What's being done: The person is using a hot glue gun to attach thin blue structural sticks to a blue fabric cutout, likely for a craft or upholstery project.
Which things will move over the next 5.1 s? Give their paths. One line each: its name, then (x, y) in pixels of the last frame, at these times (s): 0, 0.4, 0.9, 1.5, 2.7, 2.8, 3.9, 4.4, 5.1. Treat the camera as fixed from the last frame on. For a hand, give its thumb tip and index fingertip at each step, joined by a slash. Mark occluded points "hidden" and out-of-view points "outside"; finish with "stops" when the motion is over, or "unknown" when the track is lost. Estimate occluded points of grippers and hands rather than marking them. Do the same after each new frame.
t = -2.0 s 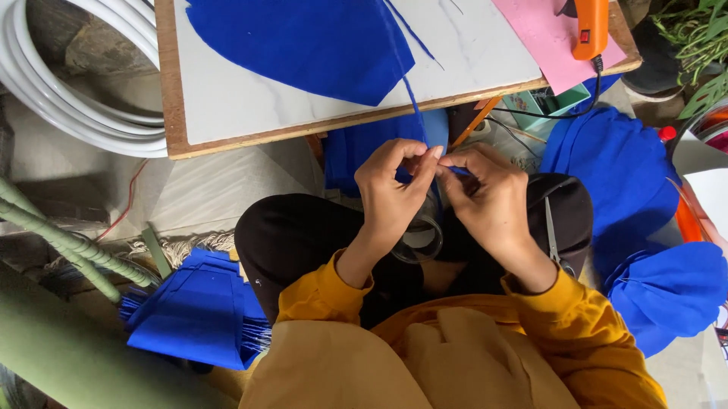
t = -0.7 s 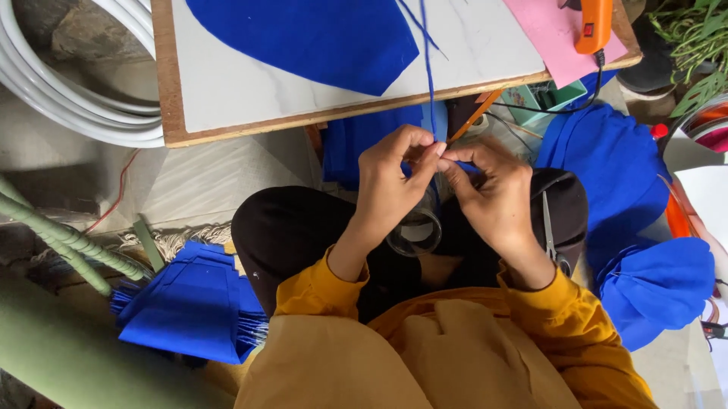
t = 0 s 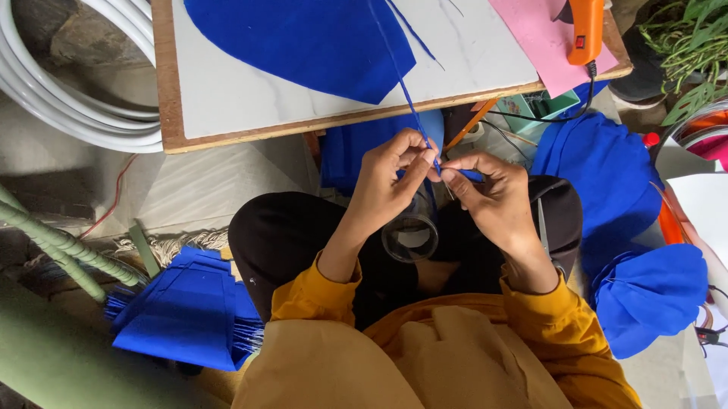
thin wire stick wrapped in blue fabric strip: (406, 93) (425, 93) (425, 79) (440, 79) (431, 88) (429, 90) (332, 47) (354, 76) (359, 71)
orange hot glue gun: (587, 17) (587, 17) (587, 17) (587, 17) (587, 17) (587, 17) outside (480, 167) (465, 172)
left hand: (434, 153)/(435, 153) (434, 153)/(440, 150) (442, 150)/(440, 145) (442, 164)/(451, 157) (437, 162)/(437, 165) (439, 162)/(439, 160) (398, 144)/(397, 135) (391, 134)/(391, 122) (395, 136)/(392, 123)
right hand: (445, 170)/(443, 165) (445, 168)/(443, 168) (447, 167)/(447, 167) (452, 172)/(446, 173) (442, 171)/(441, 176) (446, 170)/(446, 175) outside (497, 183)/(503, 165) (482, 184)/(490, 179)

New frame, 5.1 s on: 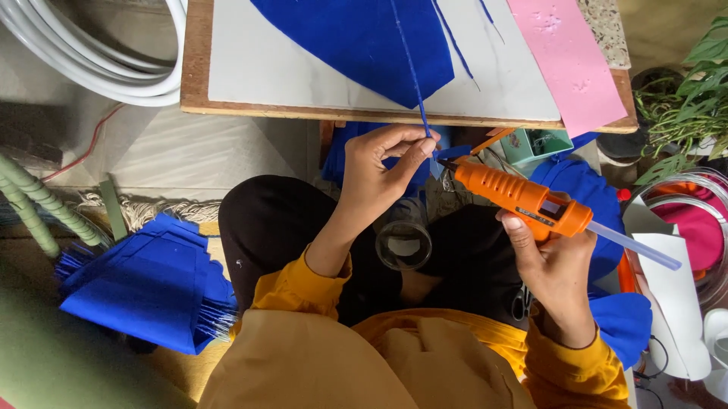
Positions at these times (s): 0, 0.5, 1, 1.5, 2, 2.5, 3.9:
thin wire stick wrapped in blue fabric strip: (414, 77) (416, 76) (416, 75) (415, 74) (408, 70) (403, 72) (390, 71)
orange hot glue gun: (526, 200) (529, 205) (529, 207) (530, 207) (529, 210) (587, 182) (620, 52)
left hand: (435, 150)/(435, 136) (437, 150)/(437, 136) (438, 150)/(438, 137) (438, 150)/(438, 137) (435, 148)/(435, 135) (432, 148)/(432, 136) (425, 149)/(432, 153)
right hand: (505, 214)/(512, 211) (511, 218)/(526, 219) (511, 219)/(527, 221) (511, 222)/(526, 221) (509, 224)/(527, 219) (579, 201)/(561, 175) (444, 165)/(436, 164)

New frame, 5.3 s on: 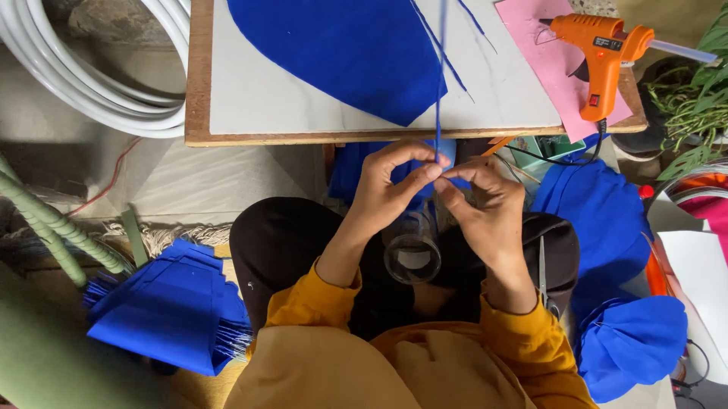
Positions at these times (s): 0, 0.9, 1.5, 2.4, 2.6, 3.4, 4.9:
thin wire stick wrapped in blue fabric strip: (439, 85) (411, 87) (447, 100) (454, 99) (449, 101) (459, 102) (401, 84)
left hand: (444, 164)/(446, 159) (445, 149)/(437, 145) (446, 162)/(448, 159) (442, 156)/(458, 156) (442, 157)/(454, 158) (451, 155)/(447, 151) (432, 151)/(430, 144)
right hand: (439, 182)/(442, 176) (442, 167)/(443, 169) (451, 170)/(444, 179) (449, 172)/(442, 177) (446, 175)/(441, 182) (442, 175)/(442, 176) (587, 77)/(616, 66)

